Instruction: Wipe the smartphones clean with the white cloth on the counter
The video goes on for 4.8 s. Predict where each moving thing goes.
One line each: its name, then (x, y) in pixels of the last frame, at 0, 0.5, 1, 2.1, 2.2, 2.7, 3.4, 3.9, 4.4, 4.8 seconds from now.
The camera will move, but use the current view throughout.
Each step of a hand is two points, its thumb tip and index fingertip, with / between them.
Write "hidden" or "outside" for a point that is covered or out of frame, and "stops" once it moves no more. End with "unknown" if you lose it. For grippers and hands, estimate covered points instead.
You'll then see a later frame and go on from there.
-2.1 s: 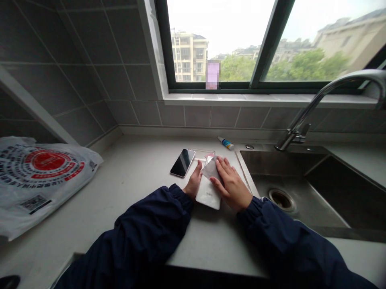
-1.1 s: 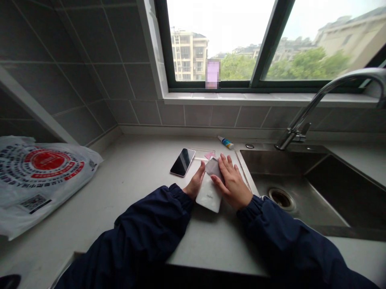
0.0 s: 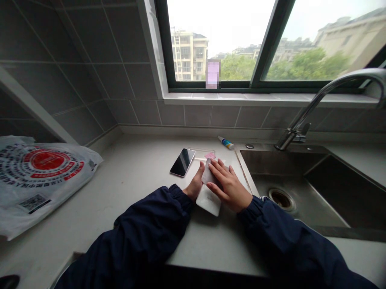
white smartphone: (212, 190) (210, 187) (208, 179) (210, 187) (210, 188) (212, 190) (209, 184) (206, 176) (209, 177) (210, 187)
white cleaning cloth: (211, 172) (210, 174) (208, 178) (210, 178) (210, 177) (210, 175) (209, 182) (205, 182) (207, 182) (210, 184)
left hand: (203, 162)/(223, 163) (198, 161)/(219, 163) (192, 159)/(220, 166) (198, 160)/(218, 160) (199, 161)/(218, 159) (204, 161)/(219, 156) (197, 159)/(219, 163) (190, 158)/(218, 164) (193, 159)/(219, 170) (199, 160)/(220, 164)
right hand: (208, 184)/(207, 164) (205, 191)/(200, 172) (206, 196)/(196, 186) (208, 183)/(207, 165) (209, 182)/(209, 162) (209, 182)/(211, 160) (205, 193)/(200, 173) (208, 194)/(199, 190) (204, 198)/(195, 179) (206, 188)/(202, 169)

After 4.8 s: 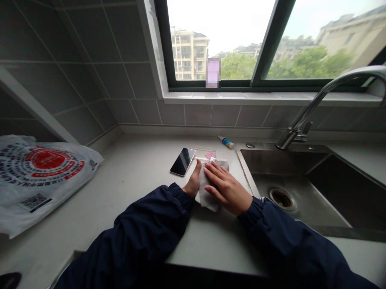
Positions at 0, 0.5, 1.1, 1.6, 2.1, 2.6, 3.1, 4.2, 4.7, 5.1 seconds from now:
white smartphone: (210, 186) (211, 189) (210, 188) (210, 190) (210, 187) (210, 189) (209, 188) (207, 176) (207, 177) (209, 185)
white cleaning cloth: (210, 183) (210, 177) (213, 176) (212, 175) (214, 177) (215, 178) (216, 178) (208, 182) (209, 182) (210, 176)
left hand: (199, 159)/(219, 163) (202, 161)/(221, 160) (200, 161)/(223, 166) (203, 162)/(224, 168) (199, 161)/(224, 168) (202, 162)/(226, 172) (201, 160)/(226, 170) (193, 157)/(216, 161) stops
right hand: (206, 187)/(202, 168) (211, 177)/(210, 161) (216, 171)/(215, 160) (216, 173)/(212, 159) (221, 169)/(215, 162) (221, 169)/(214, 160) (223, 166)/(217, 163) (210, 187)/(199, 183) (209, 183)/(203, 171) (208, 180)/(209, 162)

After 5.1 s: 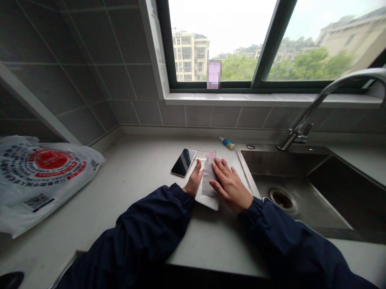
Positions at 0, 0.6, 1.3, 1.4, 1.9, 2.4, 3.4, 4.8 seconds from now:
white smartphone: (209, 186) (209, 184) (210, 188) (209, 186) (208, 177) (204, 172) (209, 187) (211, 190)
white cleaning cloth: (210, 177) (210, 174) (210, 173) (210, 174) (209, 180) (206, 177) (213, 168) (212, 168)
left hand: (199, 160)/(220, 163) (198, 159)/(220, 162) (201, 160)/(221, 162) (199, 160)/(222, 164) (193, 157)/(218, 165) (188, 158)/(213, 159) (200, 160)/(221, 163) (203, 163)/(226, 170)
right hand: (209, 181)/(210, 163) (207, 191)/(202, 172) (207, 187)/(204, 167) (206, 190)/(202, 170) (205, 202)/(194, 187) (209, 199)/(198, 197) (213, 177)/(214, 159) (214, 177)/(211, 161)

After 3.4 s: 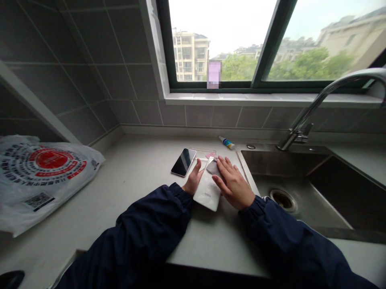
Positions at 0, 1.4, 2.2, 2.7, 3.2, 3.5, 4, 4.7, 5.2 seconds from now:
white smartphone: (209, 186) (211, 190) (210, 186) (211, 191) (211, 186) (208, 180) (206, 174) stops
white cleaning cloth: (213, 168) (212, 167) (217, 170) (214, 170) (219, 169) (214, 168) (208, 179) (206, 183) (204, 183)
left hand: (200, 159)/(221, 163) (203, 162)/(226, 170) (204, 160)/(226, 169) (208, 163)/(229, 175) (204, 161)/(226, 169) (198, 158)/(219, 161) (193, 156)/(217, 162) stops
right hand: (213, 176)/(214, 159) (214, 177)/(211, 161) (223, 167)/(218, 160) (221, 171)/(214, 160) (226, 164)/(220, 159) (217, 173)/(211, 164) (211, 192)/(202, 193) (202, 202)/(197, 199) (202, 194)/(199, 185)

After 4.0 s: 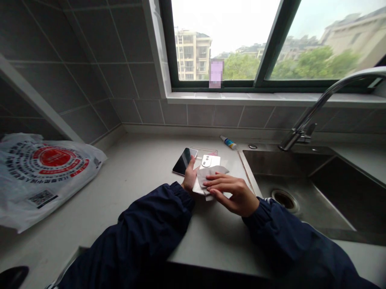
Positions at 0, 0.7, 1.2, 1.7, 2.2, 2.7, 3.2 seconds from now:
white cleaning cloth: (210, 179) (207, 183) (206, 183) (206, 182) (205, 180) (233, 194) hidden
right hand: (213, 192)/(204, 193) (204, 202)/(199, 199) (204, 194)/(201, 185) (205, 195)/(201, 184) (210, 188)/(203, 183) (221, 171)/(226, 177) (206, 194)/(208, 172)

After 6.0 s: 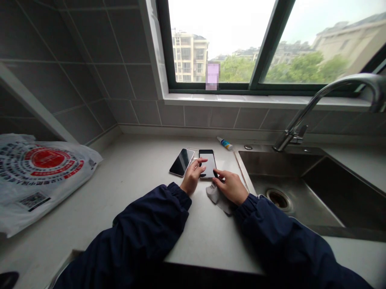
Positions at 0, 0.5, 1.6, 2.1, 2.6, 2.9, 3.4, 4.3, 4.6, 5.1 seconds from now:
pink-edged smartphone with black screen: (182, 162) (182, 162) (184, 160) (199, 158) (215, 166) (214, 168) (212, 168) (206, 168) (210, 173) (210, 175)
white cleaning cloth: (218, 197) (218, 199) (219, 196) (219, 196) (224, 196) (224, 194) (229, 196) (230, 167) (224, 155) (217, 165)
left hand: (205, 167)/(208, 161) (208, 169)/(211, 164) (189, 166)/(188, 151) (201, 166)/(196, 144) (217, 180)/(212, 153) (203, 156)/(198, 151) (198, 157)/(215, 162) (195, 157)/(213, 160) (199, 159)/(219, 166) (199, 159)/(221, 168)
right hand: (214, 178)/(212, 170) (212, 178)/(210, 176) (213, 172)/(210, 176) (213, 170)/(210, 173) (217, 167)/(213, 172) (219, 165)/(213, 169) (218, 165)/(214, 165) (235, 159)/(237, 153) (225, 167)/(219, 164) (224, 165)/(220, 165)

